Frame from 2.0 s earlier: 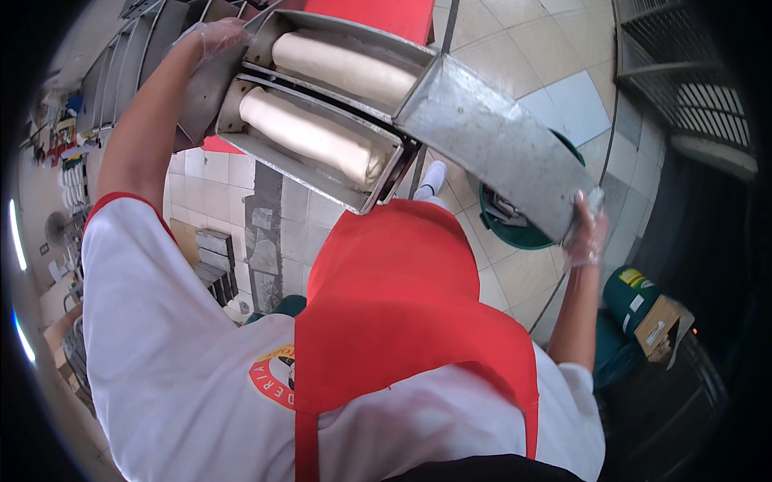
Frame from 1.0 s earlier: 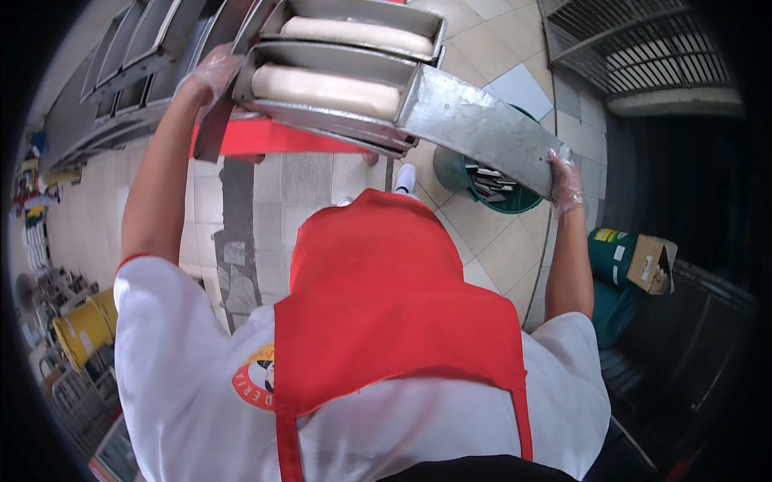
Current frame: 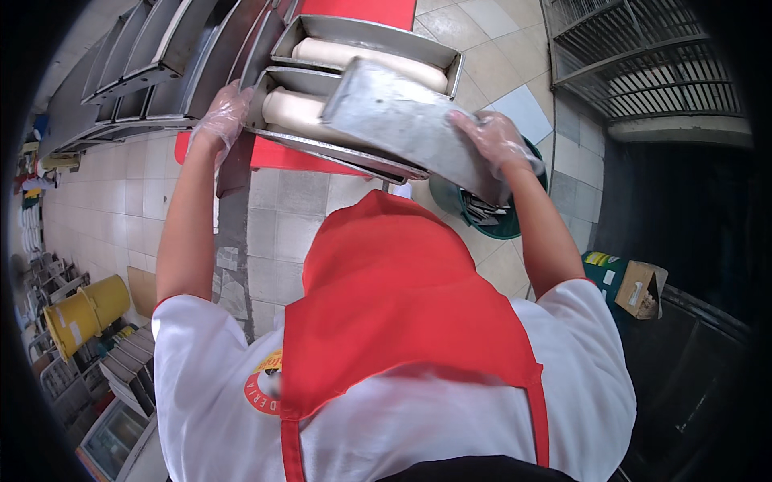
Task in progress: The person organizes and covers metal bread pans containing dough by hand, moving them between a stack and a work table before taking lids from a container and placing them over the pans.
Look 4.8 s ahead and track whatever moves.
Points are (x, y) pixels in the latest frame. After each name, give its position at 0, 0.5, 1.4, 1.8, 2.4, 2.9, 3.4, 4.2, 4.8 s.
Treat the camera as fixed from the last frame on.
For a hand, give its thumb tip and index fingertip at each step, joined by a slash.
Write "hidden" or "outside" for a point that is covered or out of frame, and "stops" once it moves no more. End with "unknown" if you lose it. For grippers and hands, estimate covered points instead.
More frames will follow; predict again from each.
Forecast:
double metal loaf pan with dough: (352, 87) (355, 96) (353, 85) (362, 80) (383, 123) (350, 98) (345, 117) (358, 103) (349, 108)
shiny perforated metal lid: (416, 129) (484, 165) (380, 129) (350, 108) (399, 165) (339, 135) (335, 156) (348, 139) (365, 170)
smooth shiny metal lid: (244, 114) (247, 121) (241, 115) (251, 89) (210, 70) (502, 120) (430, 89) (367, 64) (278, 47)
left hand: (248, 92)/(237, 88) (250, 90)/(241, 89) (244, 92)/(233, 88) (245, 83)/(237, 74) (210, 115)/(227, 87) (282, 35)/(268, 43) (267, 43)/(260, 76) (271, 67)/(269, 79) (187, 92)/(217, 112)
right hand: (452, 119)/(478, 127) (506, 158)/(528, 156) (477, 117)/(491, 106) (425, 93)/(447, 86) (472, 155)/(453, 130) (564, 153)/(558, 152) (502, 104)/(500, 105) (454, 105)/(458, 111) (579, 146)/(566, 133)

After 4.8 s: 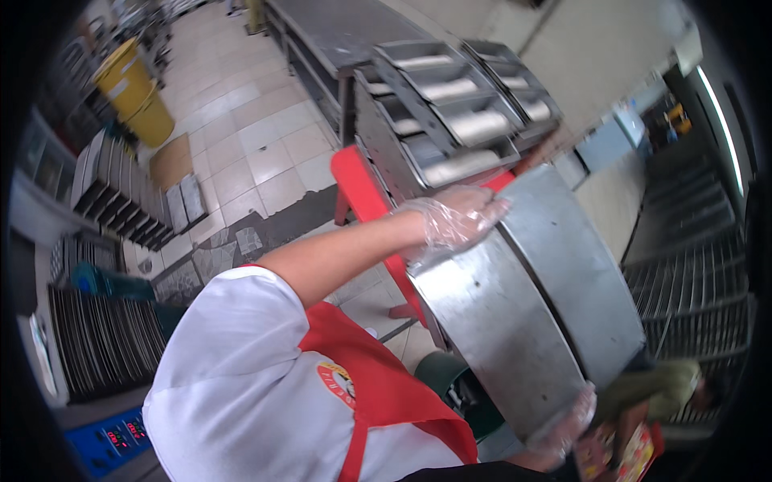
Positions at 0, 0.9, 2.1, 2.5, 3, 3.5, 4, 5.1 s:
double metal loaf pan with dough: (531, 295) (181, 152) (190, 195) stops
shiny perforated metal lid: (497, 325) (193, 168) (195, 191) stops
smooth shiny metal lid: (572, 265) (156, 140) (176, 200) stops
left hand: (507, 203)/(477, 214) (150, 183)/(155, 194) (189, 230)/(193, 248) (171, 231)/(177, 243) (167, 226)/(168, 236) (294, 230)/(298, 227) (503, 322)/(514, 315) (462, 407)/(456, 404)
right hand: (588, 388)/(582, 381) (204, 103)/(220, 103) (195, 167)/(197, 157) (242, 128)/(252, 123) (309, 276)/(320, 285) (355, 407)/(360, 410) (397, 462)/(399, 464) (488, 401)/(490, 400)

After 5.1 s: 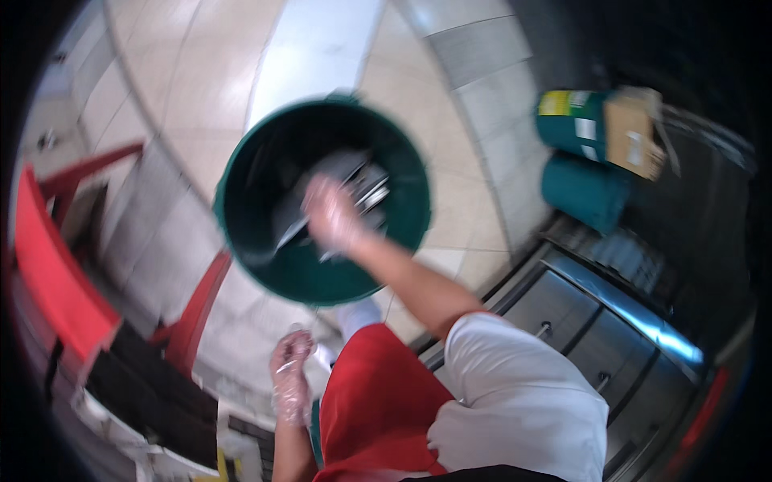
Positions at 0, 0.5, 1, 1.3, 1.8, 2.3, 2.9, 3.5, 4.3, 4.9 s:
double metal loaf pan with dough: (145, 416) (145, 416) (145, 416) (129, 397) (152, 359) (142, 353) (153, 409) (148, 375) (127, 344) (130, 358)
dull gray metal lid: (316, 202) (351, 291) (370, 332) (198, 282) (128, 327) (102, 377) (97, 388) (110, 377) (94, 334) (98, 357)
dented perforated metal lid: hidden hidden hidden hidden hidden hidden (354, 197) (369, 238) (329, 359) (279, 342)
left hand: (303, 342)/(302, 333) (372, 363)/(370, 329) outside unknown
right hand: (316, 204)/(314, 201) (446, 401)/(441, 362) (414, 396)/(408, 381) (398, 449)/(400, 361) (125, 347)/(128, 303) (98, 377)/(94, 331) (366, 171)/(376, 170) (397, 255)/(408, 237) (365, 376)/(357, 365) (378, 359)/(390, 320)

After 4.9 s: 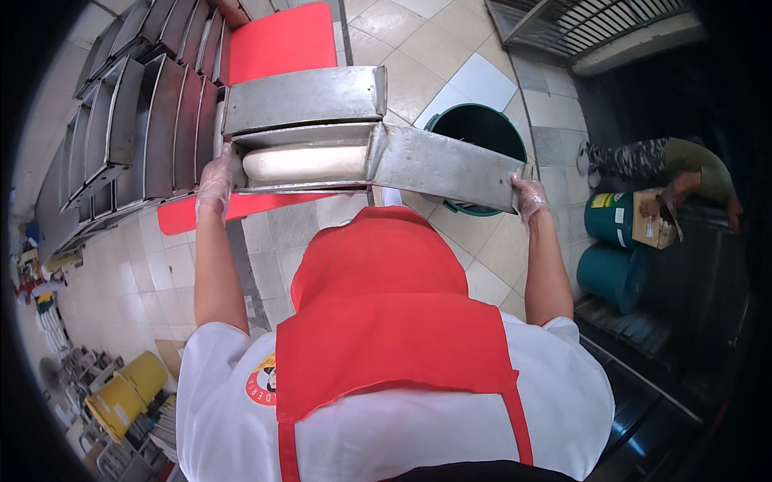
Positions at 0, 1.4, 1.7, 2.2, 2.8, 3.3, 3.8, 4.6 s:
dented perforated metal lid: (449, 169) (444, 162) (436, 170) (426, 170) (388, 172) (348, 164) (308, 158) (321, 165)
left hand: (230, 145)/(228, 160) (228, 142)/(229, 147) (226, 143)/(226, 146) (224, 145)/(224, 149) (227, 138)/(227, 143) (220, 132)/(227, 148) (213, 144)/(230, 149) (234, 157)/(237, 163)
right hand: (510, 173)/(510, 177) (503, 158)/(510, 156) (499, 169)/(501, 165) (431, 158)/(449, 149) (391, 157)/(423, 154) (425, 152)/(436, 140) (383, 132)/(394, 131) (389, 143)/(386, 153)

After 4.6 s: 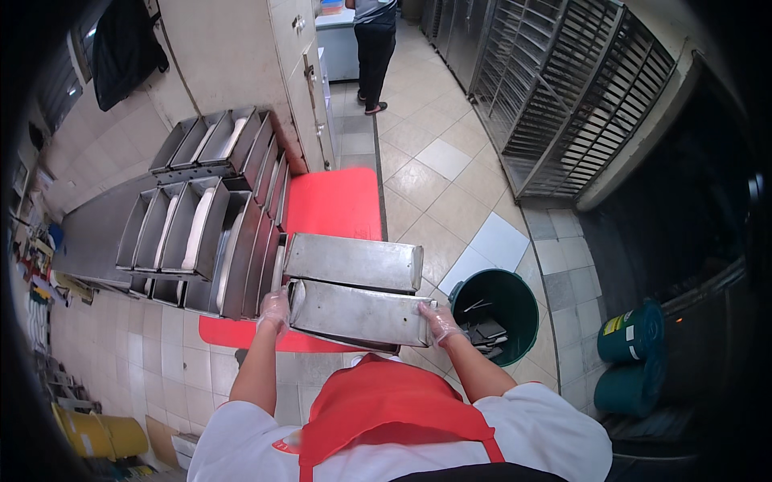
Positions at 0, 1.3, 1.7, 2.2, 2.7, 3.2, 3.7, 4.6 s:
double metal loaf pan with dough: (356, 289) (348, 292) (349, 292) (354, 291) (345, 290) (368, 291) (195, 407) (156, 456)
dull gray metal lid: (355, 261) (348, 265) (349, 266) (354, 263) (349, 265) (368, 259) (130, 424) (149, 463)
dented perforated metal lid: (361, 315) (352, 314) (358, 314) (359, 314) (343, 313) (367, 322) (251, 418) (166, 444)
left hand: (284, 289)/(285, 295) (270, 286)/(276, 295) (294, 312)/(280, 301) (294, 316)/(278, 309) (286, 289)/(277, 299) (307, 302)/(301, 300) (181, 439)/(177, 408) (188, 466)/(193, 472)
right hand: (420, 303)/(415, 311) (455, 285)/(454, 295) (418, 320)/(417, 317) (417, 322)/(416, 321) (402, 301)/(419, 300) (441, 297)/(453, 294) (434, 249)/(428, 202) (140, 423)/(138, 408)

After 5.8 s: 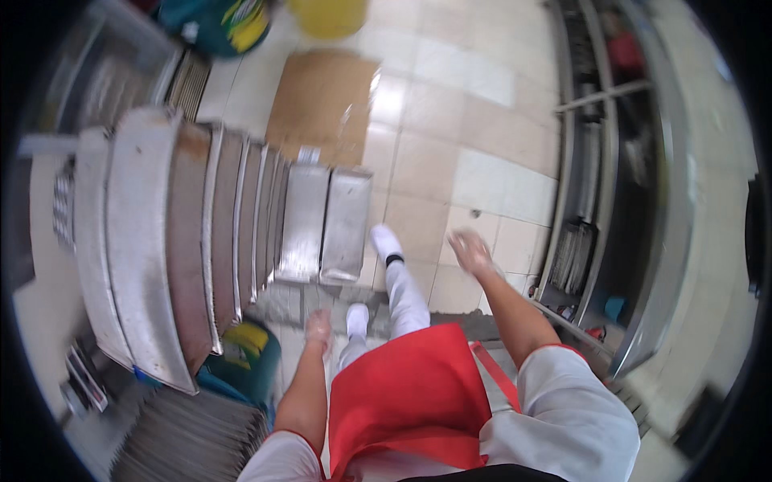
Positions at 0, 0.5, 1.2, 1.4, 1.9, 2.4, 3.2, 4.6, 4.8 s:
dark metal lid: hidden hidden hidden hidden hidden hidden (417, 467) outside outside
left hand: (330, 309)/(324, 311) (400, 340)/(394, 323) outside outside outside outside outside outside outside/(454, 481)
right hand: (450, 238)/(458, 232) (453, 454)/(451, 453) outside outside outside (443, 468)/(437, 464) (417, 469)/(414, 467) outside outside/(428, 481)

